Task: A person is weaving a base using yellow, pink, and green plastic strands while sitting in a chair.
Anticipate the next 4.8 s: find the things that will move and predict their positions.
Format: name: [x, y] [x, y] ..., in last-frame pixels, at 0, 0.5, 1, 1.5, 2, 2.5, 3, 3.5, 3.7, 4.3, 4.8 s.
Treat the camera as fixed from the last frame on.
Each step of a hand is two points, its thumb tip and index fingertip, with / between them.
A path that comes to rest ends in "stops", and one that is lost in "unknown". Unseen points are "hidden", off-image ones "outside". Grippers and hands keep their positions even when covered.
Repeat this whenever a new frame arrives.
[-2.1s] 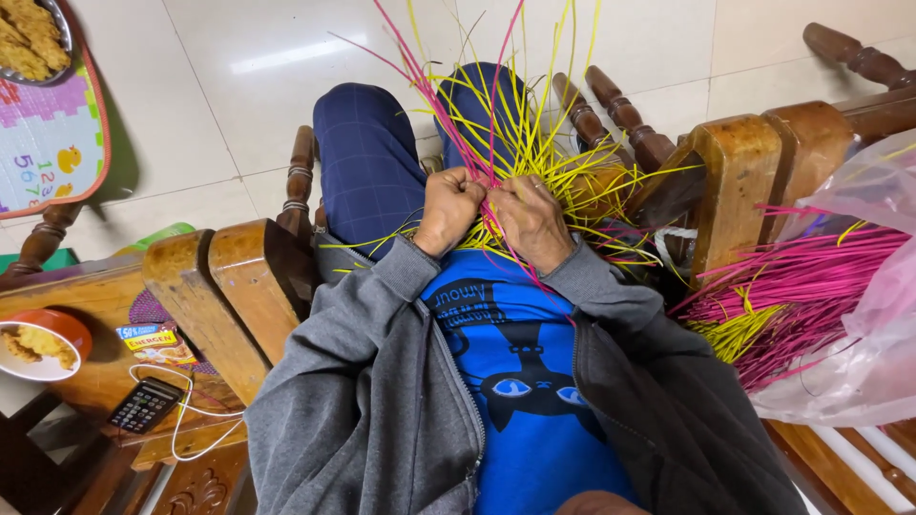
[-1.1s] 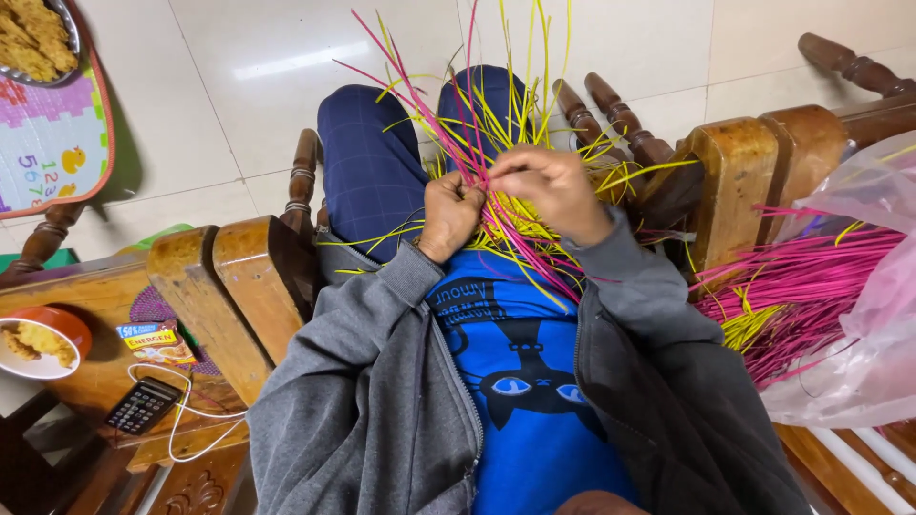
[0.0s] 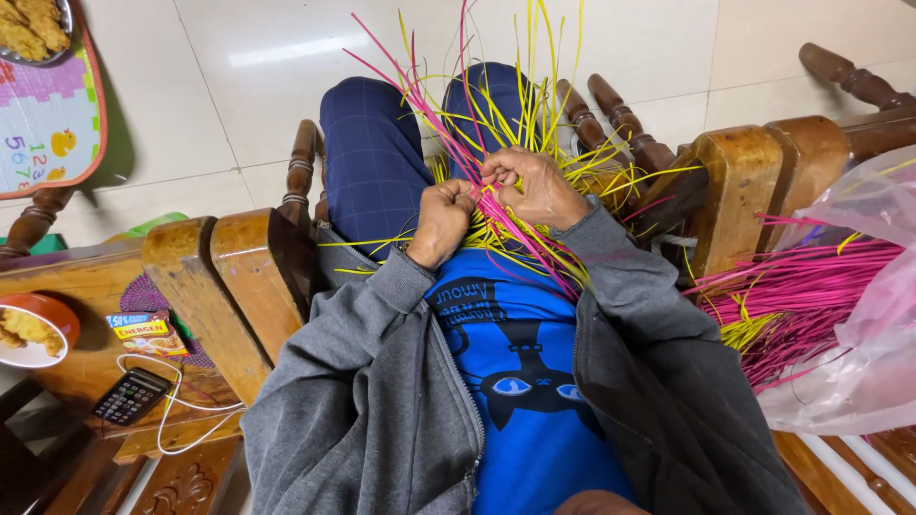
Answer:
yellow and pink woven base: [499, 209] [497, 208] [500, 210] [494, 202] [494, 201] [501, 195] [498, 195] [497, 194] [497, 193] [520, 188] [503, 192]
left hand: [474, 195]/[481, 199] [472, 188]/[480, 189] [483, 187]/[479, 190] [474, 191]/[485, 191] [468, 192]/[481, 194] [482, 183]/[491, 186] [452, 148]/[454, 145] [456, 179]/[465, 176] [474, 183]/[478, 192] [482, 186]/[477, 198] [482, 184]/[474, 198]
right hand: [499, 189]/[482, 177] [485, 177]/[467, 170] [481, 172]/[473, 178] [492, 198]/[482, 204] [485, 191]/[483, 192] [481, 220]/[486, 213] [482, 223]/[483, 228] [485, 223]/[475, 223] [483, 225]/[477, 220] [508, 254]/[502, 231] [778, 293]/[789, 278]

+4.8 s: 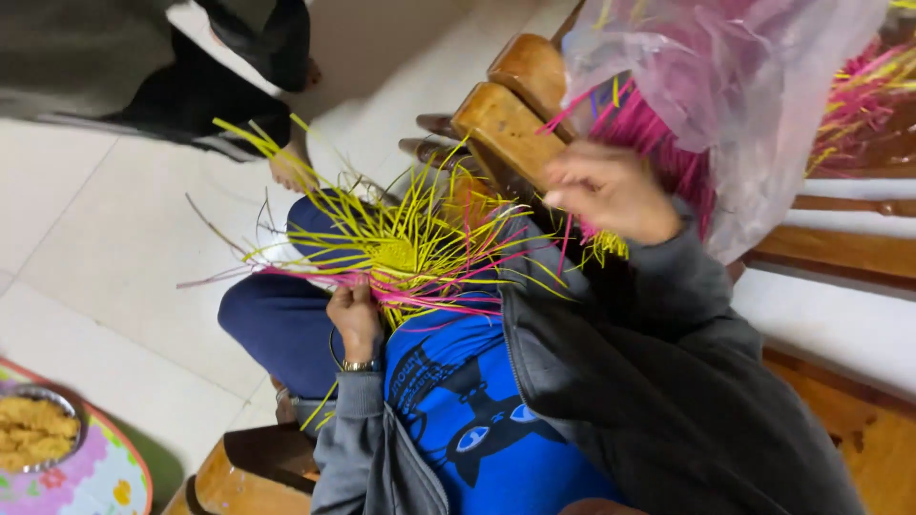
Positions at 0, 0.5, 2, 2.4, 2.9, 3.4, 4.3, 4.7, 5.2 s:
yellow and pink woven base: [392, 266] [390, 259] [359, 285] stops
single pink plastic strand: hidden hidden [428, 166] [371, 182] [338, 258] [337, 335] [286, 268] [326, 243] [347, 216]
left hand: [363, 280]/[367, 293] [358, 275]/[358, 289] [320, 297]/[316, 286] [338, 330]/[351, 332] [240, 509]/[240, 498] [345, 325]/[350, 331] [162, 508]/[164, 508] [347, 279]/[347, 278] [378, 309]/[380, 306]
right hand: [546, 195]/[541, 180] [616, 155]/[605, 160] [328, 285]/[322, 287] [338, 238]/[334, 238] [440, 45]/[431, 43] [322, 332]/[310, 337] [430, 37]/[426, 46] [330, 237]/[325, 220] [343, 186]/[347, 175]

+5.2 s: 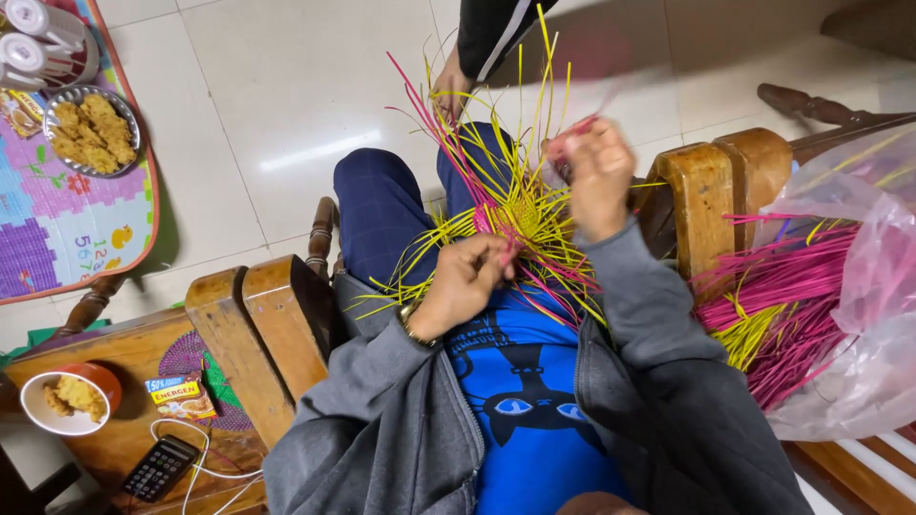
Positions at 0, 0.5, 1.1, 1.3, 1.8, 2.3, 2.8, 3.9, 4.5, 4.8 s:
yellow and pink woven base: [512, 217] [512, 217] [508, 219] [502, 219] [505, 224] [503, 229] [502, 232] [492, 218] [512, 224] [502, 224]
single pink plastic strand: [551, 164] [565, 204] [596, 180] [548, 287] [563, 247] [565, 246] [497, 195] hidden [537, 199] hidden
left hand: [510, 254]/[515, 254] [457, 204]/[460, 183] [462, 190]/[466, 193] [474, 204]/[471, 203] [480, 207]/[486, 213] [479, 212]/[476, 222] [474, 213]/[477, 218] [477, 203]/[475, 207] [478, 208]/[479, 222] [482, 205]/[482, 221]
right hand: [567, 140]/[576, 134] [533, 163]/[537, 160] [525, 169]/[526, 162] [500, 221]/[491, 219] [498, 222]/[496, 215] [493, 230]/[491, 231] [486, 191]/[484, 186] [474, 228]/[462, 221] [569, 180]/[575, 189] [499, 207]/[497, 202]

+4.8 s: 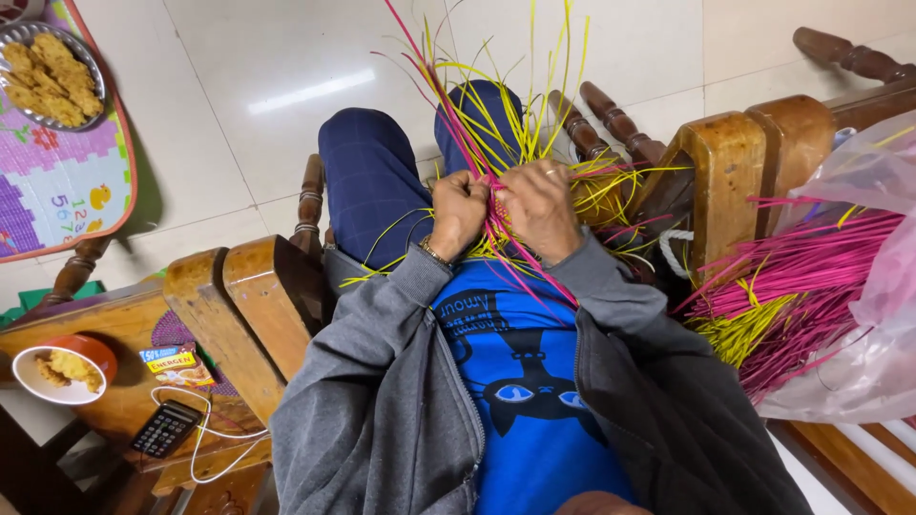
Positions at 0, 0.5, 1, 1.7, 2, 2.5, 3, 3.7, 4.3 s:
left hand: [482, 178]/[481, 196] [475, 173]/[478, 169] [479, 178]/[483, 173] [479, 189]/[483, 184] [479, 195]/[484, 188] [484, 197]/[486, 186] [487, 198]/[487, 185] [485, 195]/[486, 183] [484, 191]/[489, 188]
right hand: [501, 188]/[499, 183] [495, 196]/[492, 192] [495, 196]/[494, 192] [492, 200]/[494, 193] [493, 199]/[499, 194] [495, 190]/[497, 201] [502, 189]/[500, 199] [499, 188]/[498, 187] [491, 202]/[482, 201]

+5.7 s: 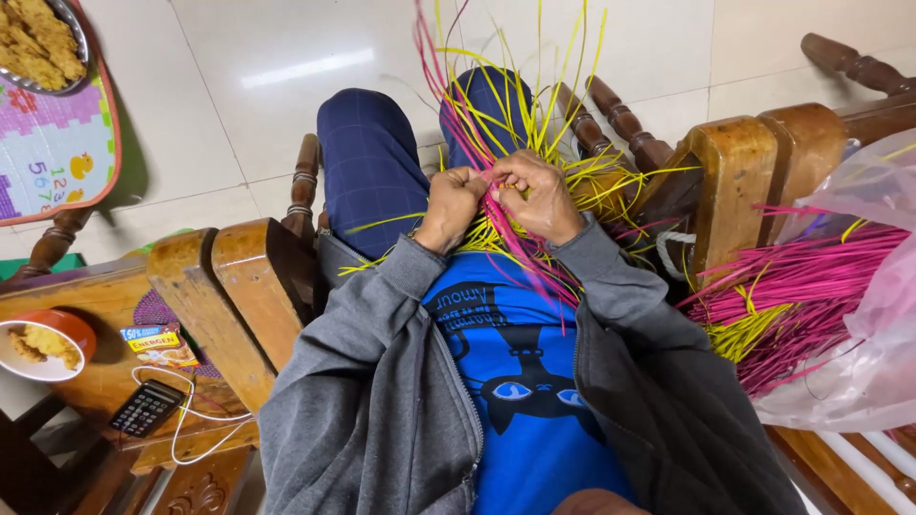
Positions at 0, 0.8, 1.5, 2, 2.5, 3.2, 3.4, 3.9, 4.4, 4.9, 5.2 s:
yellow and pink woven base: [501, 207] [497, 210] [493, 210] [496, 212] [504, 215] [505, 199] [504, 196] [534, 198] [534, 196] [527, 192] [526, 194]
left hand: [484, 180]/[486, 190] [478, 179]/[482, 185] [477, 188]/[488, 193] [479, 190]/[488, 187] [490, 191]/[492, 191] [480, 178]/[488, 185] [462, 149]/[464, 151] [510, 193]/[512, 179] [517, 192]/[516, 180] [510, 187]/[510, 175] [509, 188]/[506, 176]
right hand: [498, 191]/[490, 178] [495, 191]/[482, 172] [491, 189]/[482, 197] [485, 187]/[481, 179] [494, 178]/[486, 181] [485, 226]/[500, 213] [483, 230]/[499, 217] [523, 256]/[517, 231] [712, 335]/[703, 325] [797, 355]/[787, 347] [813, 311]/[808, 308]

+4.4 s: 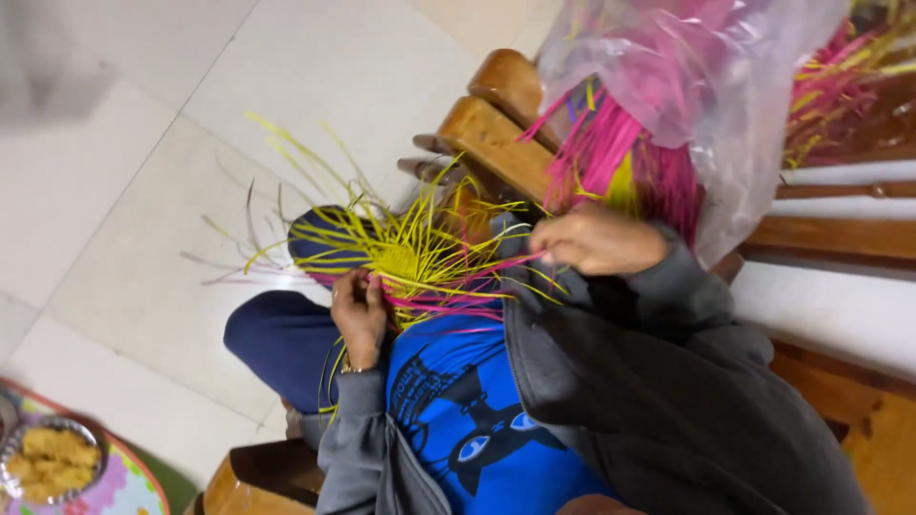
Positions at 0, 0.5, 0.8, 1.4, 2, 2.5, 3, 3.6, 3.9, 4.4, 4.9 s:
yellow and pink woven base: [391, 269] [390, 269] [390, 271] [387, 275] [381, 275] [373, 282] [337, 311] stops
single pink plastic strand: hidden hidden hidden hidden hidden [547, 180] [379, 271] [339, 239] [348, 230] [95, 173] [142, 242]
left hand: [376, 278]/[366, 272] [374, 277]/[364, 271] [372, 279]/[363, 274] [362, 281]/[356, 277] [360, 283]/[355, 279] [351, 287]/[350, 281] [333, 334]/[316, 327] [333, 362]/[343, 355] [323, 405]/[334, 399] [275, 354]/[272, 347] [275, 305]/[269, 302]
right hand: [543, 257]/[533, 256] [637, 205]/[626, 206] [613, 170]/[608, 171] [609, 164]/[603, 166] [617, 142]/[610, 140] [553, 165]/[555, 170] [346, 303]/[334, 310] [349, 221]/[345, 220] [374, 120]/[376, 116] [348, 179]/[341, 183] [318, 305]/[321, 303]

